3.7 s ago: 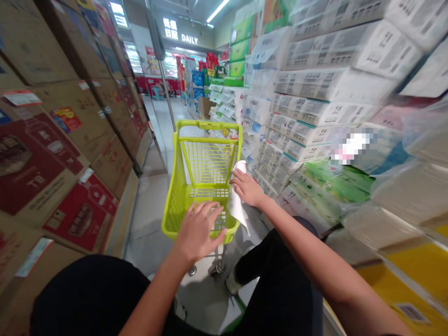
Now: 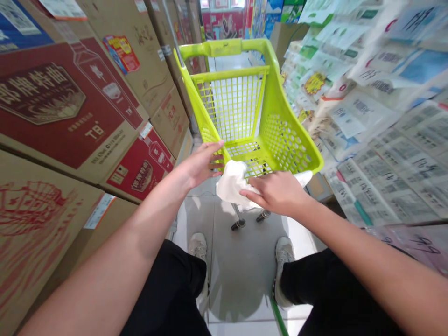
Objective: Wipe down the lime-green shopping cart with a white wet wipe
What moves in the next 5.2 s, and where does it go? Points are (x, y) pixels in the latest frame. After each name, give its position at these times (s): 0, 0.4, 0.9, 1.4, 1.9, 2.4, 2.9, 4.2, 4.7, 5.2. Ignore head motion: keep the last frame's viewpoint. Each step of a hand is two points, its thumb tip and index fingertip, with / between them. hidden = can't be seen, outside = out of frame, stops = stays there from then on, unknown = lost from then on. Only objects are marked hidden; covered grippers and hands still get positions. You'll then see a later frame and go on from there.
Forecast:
lime-green shopping cart: (245, 133) (251, 131) (234, 122) (219, 129) (213, 132) (223, 134) (224, 131) (217, 126) (221, 128) (219, 133)
white wet wipe: (242, 187) (286, 183) (310, 150) (300, 151) (302, 155) (287, 160) (272, 157) (248, 157) (257, 162) (267, 171)
left hand: (229, 139)/(217, 149) (254, 151)/(236, 154) (230, 152)/(229, 131) (194, 146)/(185, 118) (188, 143)/(176, 131) (214, 150)/(207, 136) (217, 150)/(214, 135) (211, 134)/(215, 130) (196, 133)/(195, 131) (206, 146)/(199, 139)
right hand: (240, 191)/(257, 188) (294, 167)/(303, 174) (296, 163)/(300, 170) (295, 161)/(293, 165) (292, 165)/(286, 169) (249, 161)/(243, 133) (271, 146)/(270, 154) (298, 139)/(291, 144) (261, 144)/(268, 157) (268, 154)/(276, 162)

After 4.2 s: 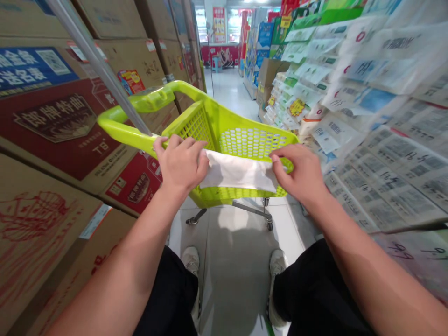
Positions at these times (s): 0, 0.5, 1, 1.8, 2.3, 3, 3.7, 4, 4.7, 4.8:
lime-green shopping cart: (209, 145) (213, 146) (210, 151) (211, 151) (208, 151) (208, 151) (206, 151) (203, 151) stops
white wet wipe: (234, 171) (245, 175) (254, 183) (258, 179) (250, 180) (228, 177) (221, 178) (255, 185) (247, 182) (261, 184)
left hand: (204, 151)/(208, 147) (191, 151)/(190, 149) (199, 161)/(193, 156) (199, 160)/(200, 153) (198, 161)/(197, 155) (199, 160)/(198, 157) (195, 163)/(196, 157) (196, 161)/(194, 157) (192, 165)/(196, 156) (194, 166)/(196, 156)
right hand: (272, 157)/(269, 161) (247, 160)/(255, 171) (252, 168)/(261, 175) (252, 179)/(265, 173) (246, 176)/(261, 174) (224, 167)/(240, 171) (218, 171)/(231, 173) (253, 175)/(266, 179) (247, 169)/(260, 180) (261, 169)/(274, 184)

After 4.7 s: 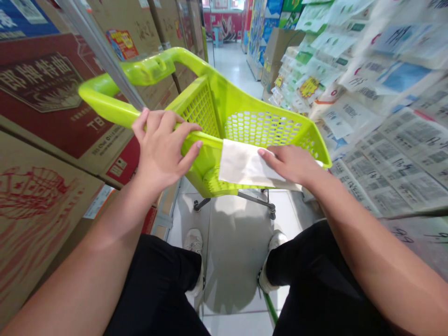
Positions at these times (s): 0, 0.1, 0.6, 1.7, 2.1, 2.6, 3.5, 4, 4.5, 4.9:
lime-green shopping cart: (214, 127) (213, 128) (216, 127) (218, 134) (217, 131) (226, 132) (255, 135) (255, 135) (283, 146) (265, 141)
white wet wipe: (258, 165) (271, 168) (236, 160) (265, 179) (249, 178) (232, 186) (236, 181) (294, 205) (282, 223) (237, 202)
left hand: (202, 143)/(204, 134) (203, 144)/(204, 134) (209, 143)/(209, 130) (199, 134)/(184, 118) (184, 125)/(167, 110) (197, 129)/(181, 100) (216, 149)/(210, 144) (241, 184)/(241, 162) (255, 172)/(247, 144) (226, 156)/(221, 135)
right hand: (259, 151)/(270, 164) (273, 151)/(284, 168) (234, 140)/(245, 163) (267, 183)/(272, 184) (255, 182)/(260, 181) (233, 194)/(234, 170) (272, 164)/(264, 154) (321, 149)/(317, 143) (241, 220)/(266, 230) (234, 210)/(240, 207)

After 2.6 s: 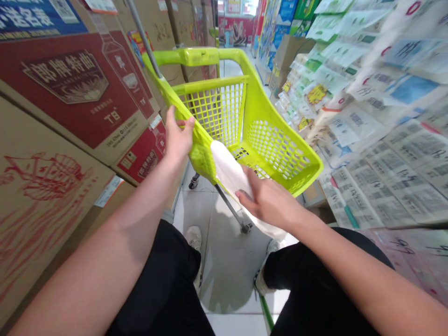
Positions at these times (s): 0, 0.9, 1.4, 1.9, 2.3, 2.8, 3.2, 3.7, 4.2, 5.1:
lime-green shopping cart: (234, 133) (263, 137) (263, 137) (289, 150) (272, 143) (256, 137) (249, 136) (252, 135) stops
white wet wipe: (238, 185) (242, 179) (298, 206) (285, 223) (241, 201) (255, 200) (252, 198) (236, 200) (243, 200) (238, 197)
left hand: (207, 129)/(193, 100) (224, 148)/(219, 143) (247, 182)/(248, 162) (261, 173)/(254, 145) (233, 156)/(230, 135) (230, 157)/(225, 135) (220, 159)/(223, 133) (229, 157)/(227, 138) (227, 156)/(222, 138) (225, 156)/(221, 134)
right hand: (238, 192)/(240, 170) (278, 166)/(271, 156) (326, 154)/(322, 148) (245, 218)/(268, 230) (238, 208)/(244, 206) (235, 200)/(241, 199) (244, 199)/(253, 196) (223, 196)/(234, 196) (230, 199)/(238, 197) unknown

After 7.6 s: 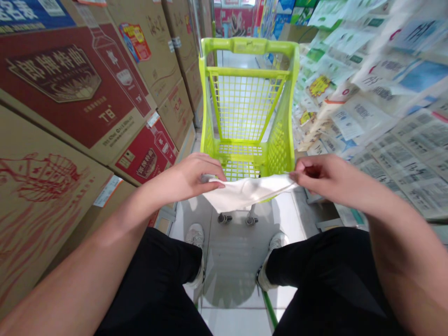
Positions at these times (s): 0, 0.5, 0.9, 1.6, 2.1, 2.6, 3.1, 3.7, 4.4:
lime-green shopping cart: (245, 127) (245, 127) (245, 127) (250, 128) (258, 134) (249, 130) (248, 131) (244, 132) (243, 136)
white wet wipe: (249, 192) (252, 198) (240, 193) (233, 188) (229, 197) (220, 200) (223, 209) (229, 206) (243, 213)
left hand: (227, 186)/(226, 189) (231, 195)/(230, 188) (227, 173)/(226, 147) (218, 157)/(224, 136) (221, 164)/(230, 140) (195, 153)/(209, 135) (211, 187)/(205, 186) (218, 210)/(216, 199) (227, 236)/(217, 228)
right hand: (287, 181)/(305, 189) (268, 184)/(273, 189) (239, 195)/(247, 190) (227, 189)/(240, 189) (218, 194)/(228, 191) (235, 208)/(238, 201) (232, 201)/(240, 195) (275, 143)/(301, 155) (259, 176)/(278, 189)

